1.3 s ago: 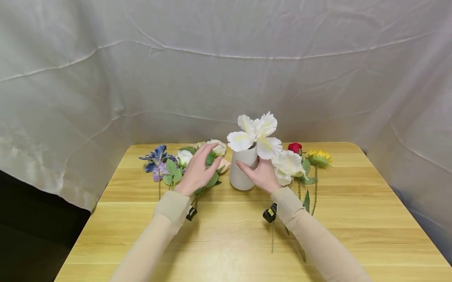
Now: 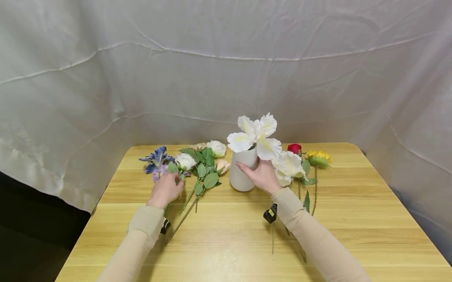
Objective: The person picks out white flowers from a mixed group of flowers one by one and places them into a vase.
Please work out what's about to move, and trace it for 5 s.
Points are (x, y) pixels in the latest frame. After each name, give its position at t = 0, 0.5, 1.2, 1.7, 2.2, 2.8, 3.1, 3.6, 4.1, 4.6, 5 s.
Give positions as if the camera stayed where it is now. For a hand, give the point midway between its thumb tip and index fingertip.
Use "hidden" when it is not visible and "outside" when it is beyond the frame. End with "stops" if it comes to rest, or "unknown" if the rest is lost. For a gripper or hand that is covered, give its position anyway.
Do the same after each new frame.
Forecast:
white rose with leaves: (184, 163) (185, 166) (188, 165) (188, 155) (185, 142) (175, 107) (175, 86) (193, 86) (213, 100) (214, 122) (202, 123)
left hand: (183, 184) (173, 192) (175, 196) (177, 187) (179, 175) (185, 146) (195, 130) (222, 125) (233, 136) (236, 141) (232, 136)

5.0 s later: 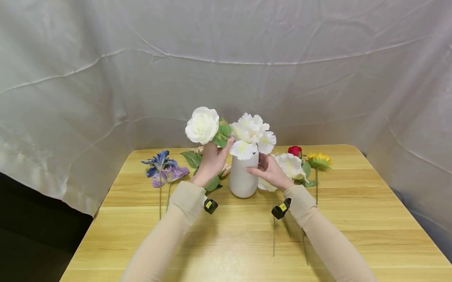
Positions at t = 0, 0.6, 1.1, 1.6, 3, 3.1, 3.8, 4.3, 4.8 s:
white rose with leaves: (203, 126) (198, 126) (205, 124) (217, 121) (230, 119) (228, 119) (222, 122) stops
left hand: (233, 138) (228, 132) (233, 136) (231, 140) (240, 139) (238, 138) (223, 146) (196, 169) (195, 189)

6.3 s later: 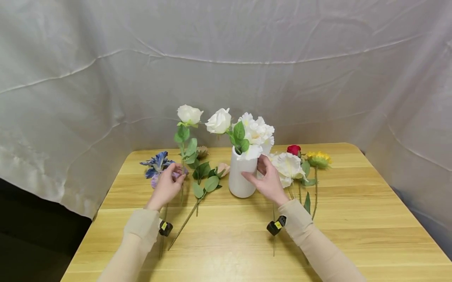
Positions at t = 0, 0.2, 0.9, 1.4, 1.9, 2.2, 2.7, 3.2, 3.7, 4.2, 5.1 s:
large white rose with leaves: (189, 118) (184, 111) (177, 93) (164, 76) (165, 55) (163, 47) (190, 60) (225, 81) (226, 96) (217, 105) (225, 112)
left hand: (186, 172) (186, 168) (189, 154) (195, 144) (210, 129) (217, 123) (225, 125) (233, 132) (234, 141) (233, 135) (234, 136)

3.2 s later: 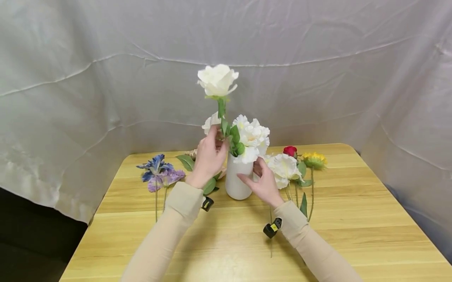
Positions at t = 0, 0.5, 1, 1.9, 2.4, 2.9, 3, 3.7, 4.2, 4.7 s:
large white rose with leaves: (218, 83) (220, 99) (210, 107) (218, 114) (219, 124) (221, 124) (220, 135) stops
white ceramic vase: (239, 175) (240, 176) (240, 175) (240, 176) (240, 175) (240, 175) (240, 176) (229, 175) stops
left hand: (228, 134) (230, 143) (228, 136) (229, 138) (230, 145) (229, 148) (228, 150) (211, 159) (210, 163) (215, 165)
right hand: (245, 167) (244, 167) (244, 167) (244, 166) (244, 166) (244, 167) (244, 167) (234, 166) (240, 168) (265, 170)

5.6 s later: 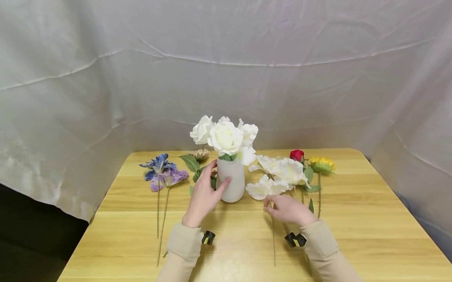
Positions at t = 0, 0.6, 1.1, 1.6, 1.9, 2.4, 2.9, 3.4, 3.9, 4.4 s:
large white rose with leaves: (226, 139) (226, 139) (226, 139) (226, 139) (226, 139) (226, 139) (226, 139) (216, 130) (221, 126) (219, 127)
white iris: (267, 187) (267, 188) (266, 184) (270, 171) (273, 163) (275, 159) (285, 145) (305, 132) (318, 124) (328, 126)
left hand: (225, 169) (223, 169) (223, 168) (223, 168) (221, 166) (222, 167) (240, 167) (229, 154) (237, 163) (225, 153)

